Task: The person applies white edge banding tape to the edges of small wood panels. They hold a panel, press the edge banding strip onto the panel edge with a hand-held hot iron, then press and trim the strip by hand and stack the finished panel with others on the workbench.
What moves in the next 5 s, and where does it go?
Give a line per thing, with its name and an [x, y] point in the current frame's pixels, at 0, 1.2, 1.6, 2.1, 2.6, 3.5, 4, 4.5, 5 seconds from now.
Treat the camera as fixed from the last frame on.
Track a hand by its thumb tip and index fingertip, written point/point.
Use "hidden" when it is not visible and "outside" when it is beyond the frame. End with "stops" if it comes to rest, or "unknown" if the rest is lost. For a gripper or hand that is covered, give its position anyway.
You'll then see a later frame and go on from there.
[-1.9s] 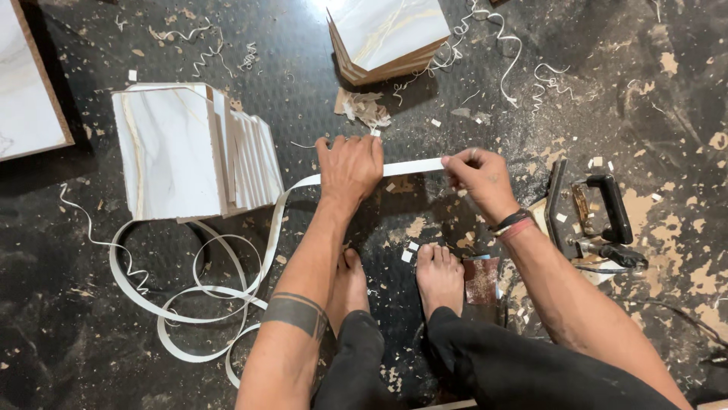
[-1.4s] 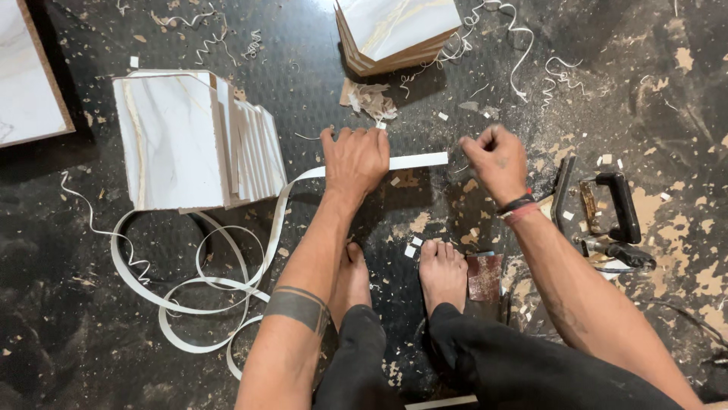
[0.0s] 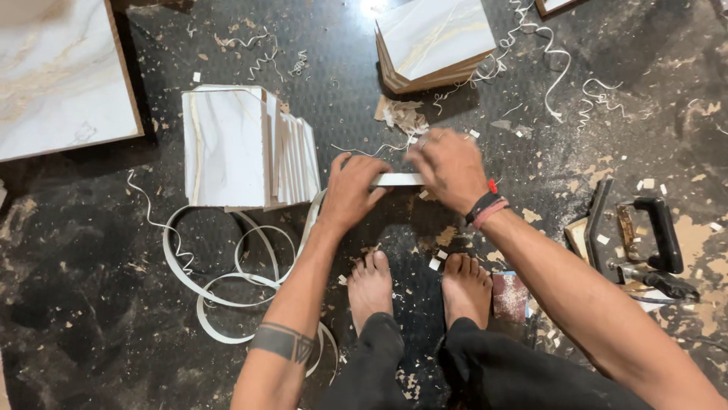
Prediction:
black-handled clothes iron: [635, 239] [635, 239] [626, 239] [548, 193] [507, 169] [492, 160] [461, 164] [440, 159] [436, 159]
small marble-look panel with curved gold vein: [392, 186] [426, 167] [430, 162] [435, 163] [438, 162] [433, 159] [428, 163] [413, 165] [411, 164]
left hand: [390, 190]/[387, 165] [414, 169]/[409, 154] [417, 164]/[412, 149] [425, 165]/[418, 153] [429, 162]/[422, 148] [432, 159]/[422, 146] [425, 162]/[415, 145] [406, 153]/[397, 153] [408, 149]/[399, 148]
right hand: [410, 159]/[410, 151] [507, 164]/[525, 136] [635, 195]/[652, 215] [584, 140]/[570, 162] [542, 97]/[536, 123] [512, 84]/[522, 107] [444, 102]/[488, 105] [432, 98]/[471, 96] [430, 96]/[467, 91]

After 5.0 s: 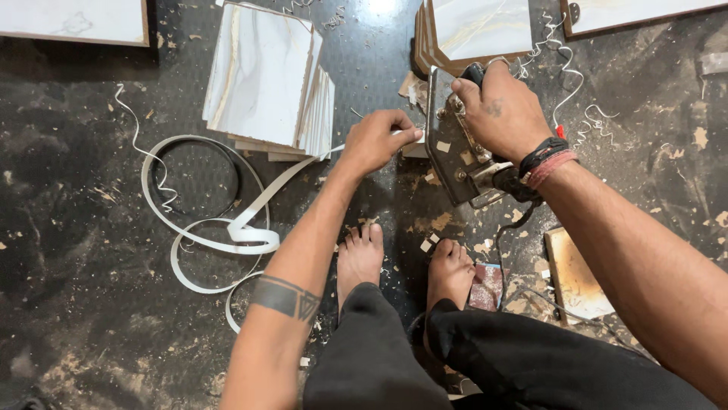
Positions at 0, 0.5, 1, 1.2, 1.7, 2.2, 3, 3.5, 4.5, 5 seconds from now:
black-handled clothes iron: [464, 139] [464, 141] [460, 143] [461, 142] [514, 150] [526, 193] [600, 245] stops
small marble-look panel with curved gold vein: [419, 148] [418, 149] [415, 145] [414, 144] [436, 151] [440, 148] [442, 153] [441, 155] [449, 151] [447, 152]
left hand: [420, 132]/[409, 130] [392, 151]/[388, 149] [414, 153]/[416, 138] [412, 154]/[417, 135] [416, 154]/[417, 137] [418, 154]/[418, 125] [418, 151]/[416, 137] [426, 154]/[424, 139] [432, 152]/[432, 127] [453, 162]/[491, 122]
right hand: [458, 83]/[489, 88] [455, 84]/[485, 90] [449, 84]/[477, 87] [451, 88]/[478, 90] [536, 94]/[539, 111] [527, 149]/[538, 160] [502, 131]/[485, 132] [484, 87]/[439, 103] [489, 108]/[475, 104] [467, 132]/[459, 123]

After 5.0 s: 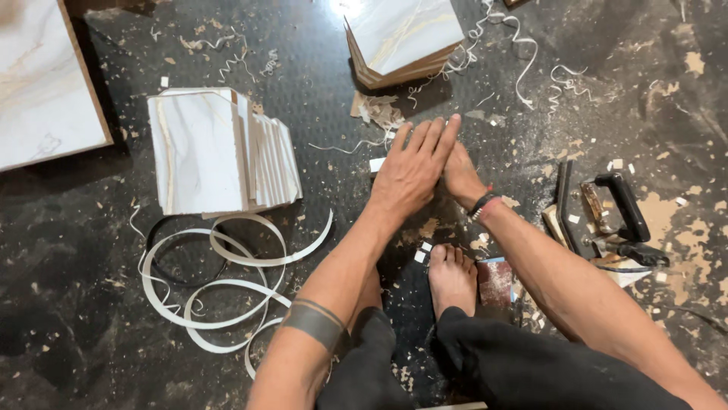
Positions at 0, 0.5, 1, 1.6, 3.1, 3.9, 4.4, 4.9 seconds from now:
small marble-look panel with curved gold vein: [419, 156] [419, 157] [419, 158] [404, 156] [400, 149] [410, 164] [405, 165] [196, 164]
left hand: [430, 163]/[452, 115] [430, 156]/[453, 113] [400, 165]/[406, 139] [399, 164]/[399, 138] [404, 154]/[383, 146] [379, 166]/[379, 155] [373, 162]/[365, 141] [150, 167]/[140, 146]
right hand: [435, 129]/[428, 121] [445, 162]/[447, 147] [435, 161]/[432, 141] [394, 175]/[400, 107] [408, 185]/[434, 132] [428, 190]/[430, 164] [416, 199]/[414, 169] [430, 203]/[422, 196]

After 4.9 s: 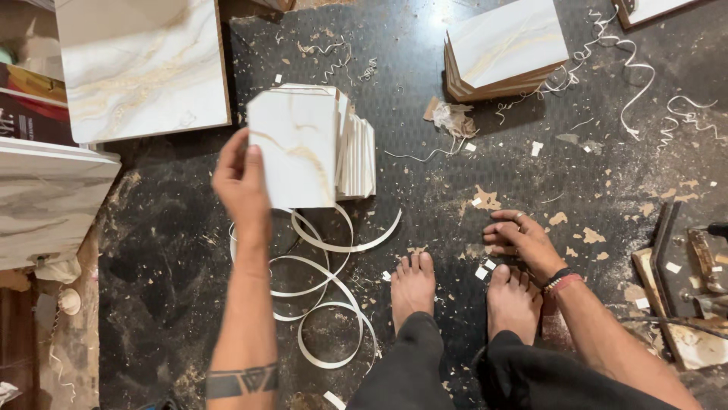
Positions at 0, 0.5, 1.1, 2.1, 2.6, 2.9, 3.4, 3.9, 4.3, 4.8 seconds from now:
white edge banding strip: [313, 271] [313, 271] [313, 271] [320, 256] [336, 225] [343, 229] [334, 235] [333, 239] [326, 244] [317, 253]
black-handled clothes iron: [696, 266] [696, 266] [696, 266] [696, 266] [696, 266] [696, 266] [696, 266] [696, 266] [715, 271] [673, 243]
small marble-look panel with diagonal gold streak: [507, 41] [507, 41] [507, 41] [487, 166] [502, 168] [496, 169] stops
left hand: [256, 147]/[252, 129] [252, 128]/[254, 117] [409, 233]/[403, 207] [443, 256]/[453, 229] [485, 179]/[495, 160] [482, 179]/[485, 159] [463, 173]/[458, 162] [467, 170]/[463, 161] [464, 170]/[463, 163] [466, 172]/[470, 163]
right hand: [500, 224]/[492, 216] [500, 223]/[491, 214] [514, 169]/[517, 181] [521, 175]/[517, 157] [500, 182]/[506, 155] [500, 173]/[506, 157] [536, 163]/[538, 147] [568, 160]/[572, 142] [725, 227]/outside [695, 198]/[692, 213]

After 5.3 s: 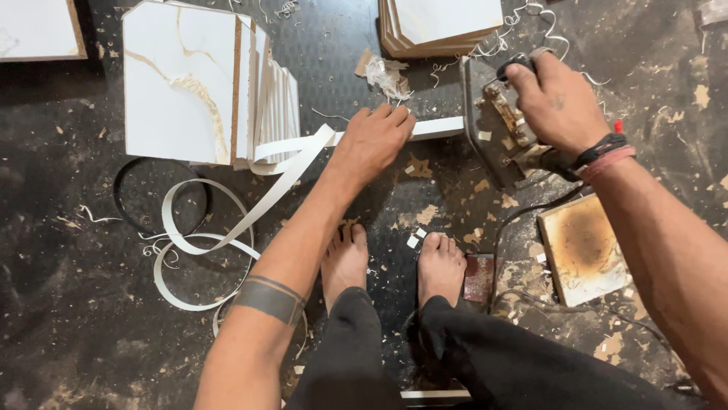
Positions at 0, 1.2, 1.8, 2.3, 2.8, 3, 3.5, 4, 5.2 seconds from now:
white edge banding strip: [227, 237] [224, 243] [211, 246] [215, 229] [226, 238] [223, 248] stops
black-handled clothes iron: [506, 123] [496, 118] [422, 130] [414, 122] [410, 128] [409, 130] [409, 128] [409, 129] [417, 128]
small marble-look panel with diagonal gold streak: [425, 133] [417, 134] [381, 140] [378, 141] stops
left hand: [398, 135]/[405, 126] [397, 138]/[385, 132] [368, 134]/[358, 130] [362, 132]/[363, 131] [369, 133]/[367, 128] [372, 132]/[374, 123] [374, 141]/[373, 123] [372, 141]/[371, 125] [367, 144]/[368, 129]
right hand: [512, 66]/[526, 78] [497, 65]/[517, 72] [409, 82]/[436, 80] [404, 84]/[428, 78] [399, 86]/[422, 88] [396, 87]/[418, 89] [392, 86]/[409, 91] [391, 88]/[408, 92] [396, 93]/[416, 94]

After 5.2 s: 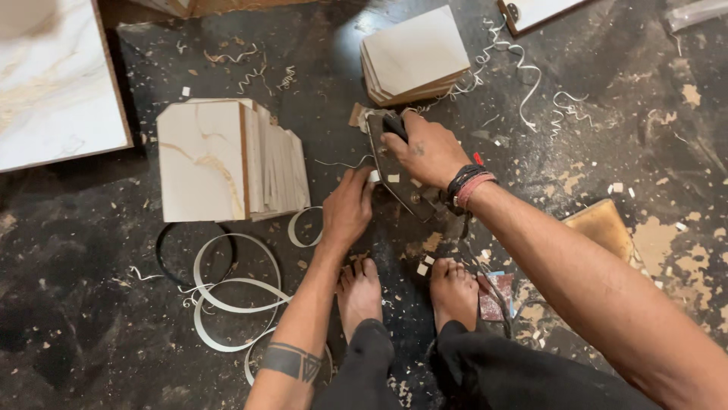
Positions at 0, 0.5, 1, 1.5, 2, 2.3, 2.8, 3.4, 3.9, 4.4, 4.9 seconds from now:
black-handled clothes iron: [404, 166] [436, 159] [475, 149] [573, 225] [589, 227] [600, 228] stops
small marble-look panel with diagonal gold streak: [375, 180] [392, 174] [403, 170] [405, 166] [407, 165] [400, 170] [397, 174] [409, 177] [417, 170] [411, 172] [409, 156]
left hand: [371, 183]/[370, 170] [381, 180]/[376, 157] [379, 176]/[375, 171] [367, 176]/[366, 170] [374, 178]/[369, 167] [378, 176]/[377, 169] [384, 179]/[382, 167] [385, 185]/[378, 175] [377, 185]/[374, 171] [377, 184]/[391, 158] [406, 195]/[420, 164]
right hand: [389, 136]/[408, 134] [422, 123]/[442, 122] [469, 106]/[478, 107] [554, 185]/[565, 186] [533, 171]/[545, 153] [407, 173]/[406, 150] [390, 150]/[401, 153] [409, 130]/[428, 158] [368, 161]/[366, 156] [419, 142]/[416, 132] [420, 148]/[415, 132]

